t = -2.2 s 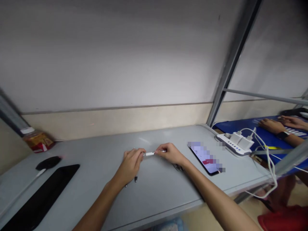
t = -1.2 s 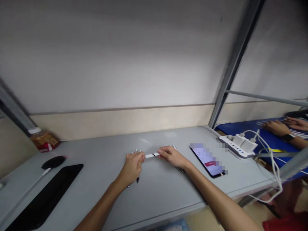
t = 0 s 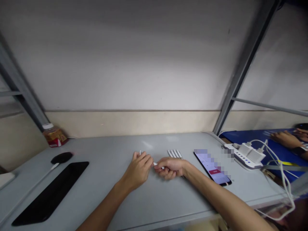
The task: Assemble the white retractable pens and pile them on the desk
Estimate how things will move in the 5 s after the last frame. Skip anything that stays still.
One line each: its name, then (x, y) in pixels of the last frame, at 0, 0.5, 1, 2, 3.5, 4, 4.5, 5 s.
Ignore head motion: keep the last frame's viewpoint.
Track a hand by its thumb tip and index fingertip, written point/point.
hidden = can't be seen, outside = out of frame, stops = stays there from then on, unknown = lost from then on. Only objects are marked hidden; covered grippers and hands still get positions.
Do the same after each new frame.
white retractable pen: (154, 164) (150, 158) (151, 155) (153, 156) (158, 149) (155, 154) stops
left hand: (150, 164)/(151, 168) (148, 158)/(148, 164) (148, 157)/(149, 160) (151, 156)/(152, 161) (150, 152)/(154, 151) (151, 155)/(153, 160) (153, 155)/(154, 155) (152, 155)/(152, 158)
right hand: (155, 169)/(162, 170) (151, 161)/(153, 160) (153, 158)/(152, 157) (157, 156)/(155, 157) (163, 149)/(160, 149) (157, 156)/(155, 154) stops

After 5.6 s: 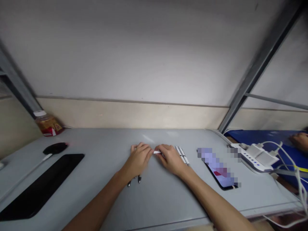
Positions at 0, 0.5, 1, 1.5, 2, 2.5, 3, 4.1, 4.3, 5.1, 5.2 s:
white retractable pen: (155, 152) (155, 154) (157, 153) (180, 144) (182, 145) (181, 145) (179, 145) (180, 146) (180, 147) (176, 156) (176, 158)
white retractable pen: (140, 178) (140, 178) (140, 178) (140, 178) (140, 178) (140, 178) (140, 178) (140, 178) (140, 178) (146, 159) (146, 159)
left hand: (154, 153)/(154, 154) (149, 153)/(150, 159) (151, 152)/(151, 156) (142, 147)/(145, 145) (146, 148)/(146, 145) (141, 144)/(144, 144) (143, 149)/(145, 146) (142, 151)/(144, 149) (142, 152)/(143, 151) (148, 157)/(144, 160) (148, 157)/(144, 160)
right hand: (158, 154)/(155, 153) (157, 155)/(157, 158) (160, 154)/(159, 156) (179, 133)/(176, 134) (179, 134)/(179, 129) (177, 135)/(177, 127) (175, 135)/(174, 128) (175, 136)/(173, 129) (175, 136)/(173, 129) (168, 144)/(167, 143) (168, 146)/(168, 144)

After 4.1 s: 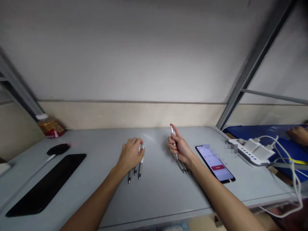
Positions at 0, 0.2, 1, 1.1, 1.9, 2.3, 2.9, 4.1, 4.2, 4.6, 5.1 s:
white retractable pen: (174, 142) (174, 143) (172, 152) (172, 154) (176, 165) stops
white retractable pen: (141, 162) (141, 162) (144, 156) (145, 156) (151, 150) (150, 147) (149, 146) (150, 148) (150, 149) (152, 148) (154, 144)
left hand: (141, 149)/(143, 147) (141, 149)/(142, 149) (147, 154)/(143, 158) (147, 155)/(143, 158) (151, 151)/(156, 148) (150, 148)/(152, 149) (145, 147)/(145, 154) (149, 149)/(149, 153) (149, 149)/(149, 153) (148, 148)/(147, 154) (144, 146)/(149, 147)
right hand: (172, 133)/(170, 127) (172, 133)/(171, 127) (166, 141)/(165, 140) (167, 143)/(166, 142) (161, 147)/(159, 139) (161, 143)/(164, 154) (160, 145)/(160, 150) (161, 147)/(160, 150) (161, 149)/(160, 151) (165, 149)/(160, 148) (168, 144)/(165, 142)

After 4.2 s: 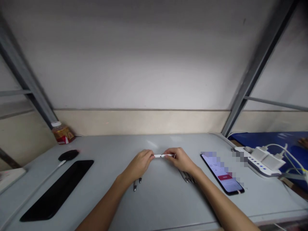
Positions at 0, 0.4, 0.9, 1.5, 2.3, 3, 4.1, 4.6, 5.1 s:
white retractable pen: (156, 156) (157, 155) (160, 151) (156, 154) stops
left hand: (154, 156)/(154, 160) (154, 155)/(153, 161) (150, 153)/(154, 154) (152, 154)/(154, 158) (152, 154)/(154, 157) (152, 154)/(154, 156) (153, 155)/(155, 157) (153, 155)/(155, 157) (151, 153)/(151, 158)
right hand: (166, 156)/(165, 158) (170, 156)/(165, 155) (173, 151)/(170, 149) (165, 158)/(162, 151) (166, 154)/(165, 152) (168, 150)/(167, 156) (167, 155)/(167, 157) (166, 157)/(164, 154) (167, 151)/(169, 160)

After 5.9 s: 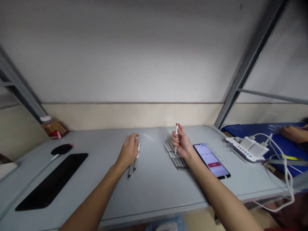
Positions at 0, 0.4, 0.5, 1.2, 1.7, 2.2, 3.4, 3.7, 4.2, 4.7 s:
white retractable pen: (176, 140) (174, 139) (173, 141) (169, 144) (166, 156) (165, 156) (165, 162) stops
white retractable pen: (137, 157) (137, 157) (137, 157) (137, 157) (139, 154) (141, 150) (150, 147) stops
left hand: (137, 142)/(139, 137) (142, 146)/(142, 142) (141, 147)/(141, 144) (140, 150)/(138, 149) (142, 151)/(138, 154) (144, 148)/(141, 150) (150, 148)/(152, 149) (148, 148)/(146, 152) (148, 148)/(145, 155) (147, 150)/(149, 151)
right hand: (177, 128)/(178, 125) (175, 130)/(175, 125) (174, 130)/(174, 126) (170, 131)/(170, 130) (163, 145)/(163, 144) (162, 146)/(162, 143) (161, 140)/(167, 151) (159, 143)/(164, 154) (159, 145)/(159, 147) (159, 147)/(157, 144)

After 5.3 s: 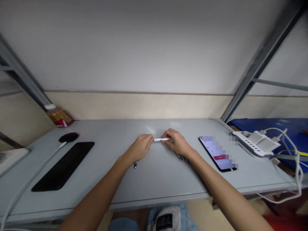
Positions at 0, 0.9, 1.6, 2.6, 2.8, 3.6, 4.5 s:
left hand: (153, 139)/(153, 145) (154, 142)/(156, 143) (150, 138)/(154, 137) (154, 141)/(155, 145) (155, 142)/(157, 144) (151, 139)/(152, 144) (152, 138)/(153, 142)
right hand: (166, 142)/(163, 139) (167, 142)/(164, 141) (171, 134)/(167, 131) (164, 140)/(162, 139) (164, 138)/(164, 141) (164, 141)/(163, 139) (164, 136)/(165, 139)

